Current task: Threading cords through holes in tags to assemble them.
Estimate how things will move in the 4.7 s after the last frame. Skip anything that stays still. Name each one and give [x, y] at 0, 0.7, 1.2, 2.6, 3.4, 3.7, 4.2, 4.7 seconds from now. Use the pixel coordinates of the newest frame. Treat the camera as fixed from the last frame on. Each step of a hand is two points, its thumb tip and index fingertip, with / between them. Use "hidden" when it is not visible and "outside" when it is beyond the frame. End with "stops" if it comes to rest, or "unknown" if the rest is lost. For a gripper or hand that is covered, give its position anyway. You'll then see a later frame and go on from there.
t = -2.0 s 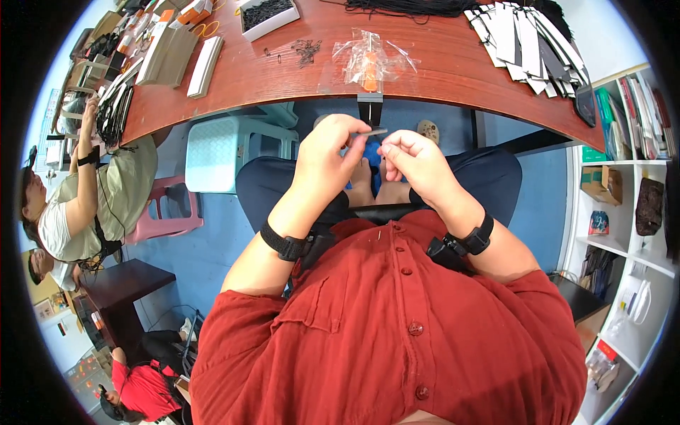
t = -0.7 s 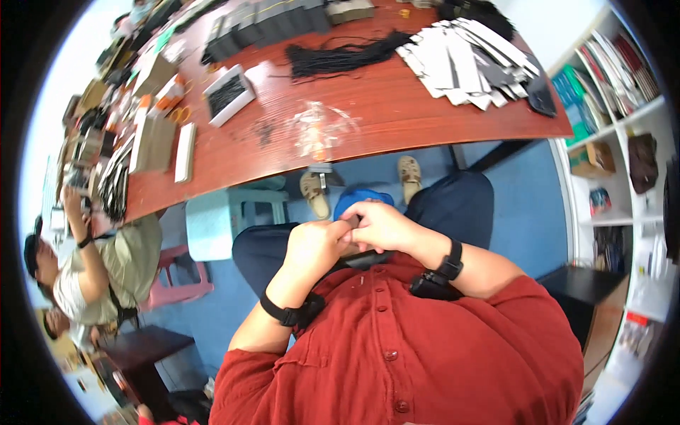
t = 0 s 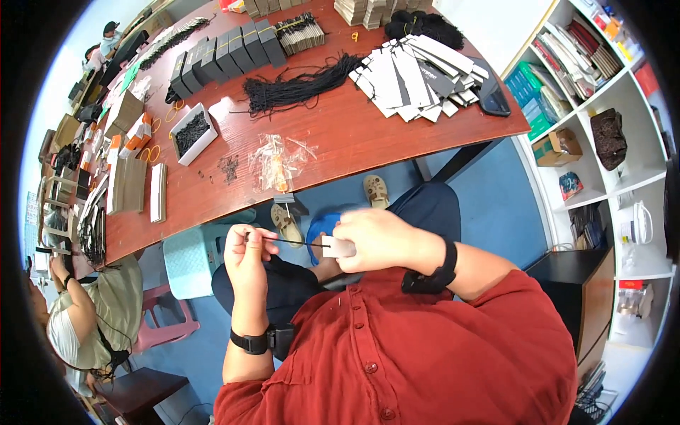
gray and white paper tag: [338, 246] [396, 72] [378, 87] stops
gray and white paper tag: [156, 192] [153, 185] [151, 189] [296, 227] [290, 209] stops
thin black cord: hidden hidden hidden hidden hidden [336, 147] [303, 213] [224, 227]
left hand: [254, 228]/[256, 231] [159, 200]/[147, 194] [161, 204]/[145, 200] [308, 234]/[313, 233] [280, 234]/[276, 224] [333, 210]/[348, 206] [231, 215]/[245, 211] [203, 223]/[217, 221]
right hand: [346, 256]/[352, 242] [397, 113]/[393, 92] [376, 157]/[373, 150] [302, 223]/[315, 222] [333, 120]/[335, 113] [336, 142]/[343, 141] [371, 206]/[372, 212] [429, 143]/[432, 168]

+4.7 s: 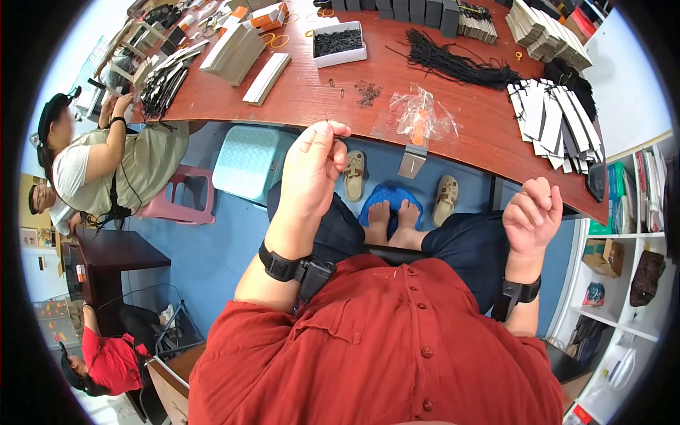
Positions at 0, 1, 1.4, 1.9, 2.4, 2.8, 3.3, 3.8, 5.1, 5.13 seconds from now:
thin black cord: [345, 143] [400, 201] [414, 213] [420, 188] [417, 197] [413, 211] [411, 208] [415, 193] stops
left hand: [325, 127]/[340, 133] [399, 188]/[405, 183] [409, 196]/[408, 190] [338, 91]/[327, 90] [373, 148]/[379, 143] [400, 208]/[408, 202] [400, 207]/[407, 197] [404, 202]/[404, 178] [405, 204]/[401, 201] [405, 204]/[402, 200]
right hand: [552, 183]/[544, 203] [430, 200]/[417, 196] [420, 196]/[406, 196] [425, 190]/[416, 201] [421, 199]/[416, 212] [416, 210]/[413, 225] [415, 209]/[413, 216] [422, 198]/[420, 196] stops

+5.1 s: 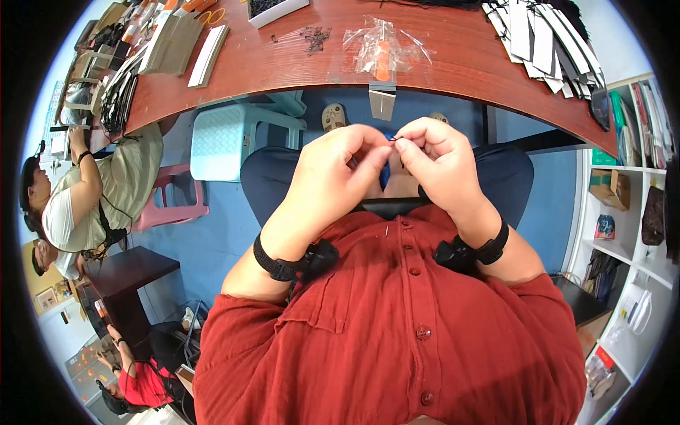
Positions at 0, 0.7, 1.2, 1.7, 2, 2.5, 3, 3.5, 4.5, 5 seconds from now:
thin black cord: [392, 140] [383, 133] [382, 151] [382, 176] [388, 180] [389, 164] [390, 164] [412, 151] [405, 144] [391, 157]
left hand: [382, 152]/[377, 148] [382, 141]/[386, 126] [373, 149]/[373, 142] [387, 176]/[385, 185] [387, 183]/[383, 187] [384, 171]/[383, 169] [391, 165]/[390, 165] [388, 157]/[382, 152] [376, 146]/[373, 143] [378, 153]/[378, 155]
right hand: [397, 143]/[396, 144] [394, 138]/[390, 141] [394, 154]/[398, 150] [397, 176]/[397, 167] [397, 180]/[395, 177] [397, 168]/[400, 163] [402, 166]/[405, 161] [398, 156]/[401, 155] [400, 148]/[399, 145] [398, 161]/[390, 154]

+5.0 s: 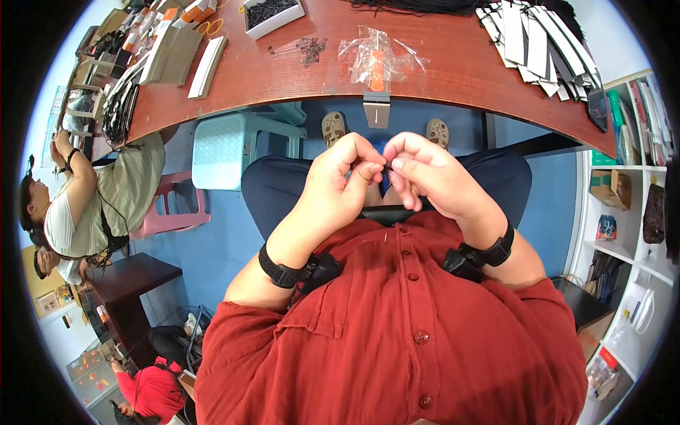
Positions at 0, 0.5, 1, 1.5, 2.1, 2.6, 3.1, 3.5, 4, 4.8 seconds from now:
gray and white paper tag: [376, 115] [376, 115] [376, 115] [376, 115] [376, 115] [376, 115] [377, 123] [376, 132] [375, 127] hidden
thin black cord: [387, 166] [386, 186] [385, 168] [384, 157] [381, 130] [383, 126] [383, 135] [379, 140] [392, 130] [412, 114]
left hand: [374, 162]/[374, 164] [379, 171]/[380, 171] [373, 172]/[374, 161] [365, 173]/[361, 169] [358, 146]/[358, 131] [368, 148]/[365, 107] [377, 147]/[368, 100] [371, 153]/[366, 112] [366, 145]/[362, 108] [357, 132]/[355, 97]
right hand: [394, 170]/[385, 163] [388, 177]/[387, 176] [389, 168]/[386, 175] [407, 143]/[392, 145] [389, 148]/[379, 137] [388, 149]/[383, 123] [385, 152]/[394, 109] [382, 154]/[393, 111] [378, 152]/[390, 109] [401, 130]/[397, 108]

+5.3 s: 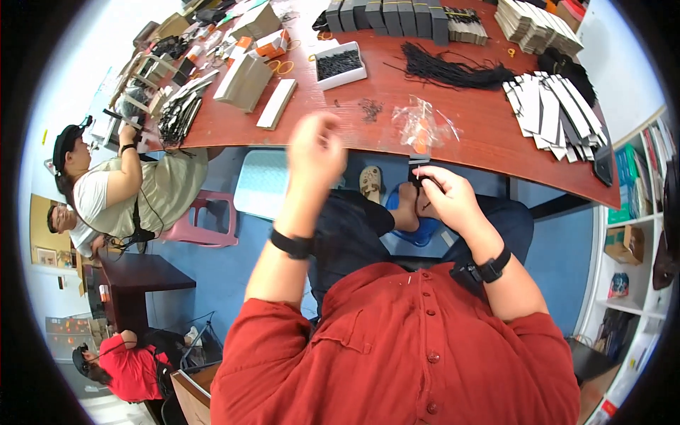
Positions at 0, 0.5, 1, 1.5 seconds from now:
gray and white paper tag: [275, 103] [266, 81] [421, 198] [413, 180]
left hand: [328, 133]/[332, 124] [264, 98]/[253, 89] [406, 207]/[407, 203] [411, 185]/[410, 189]
right hand: [426, 182]/[418, 172] [461, 191]/[454, 193] [428, 206]/[425, 198] [421, 178]/[420, 178]

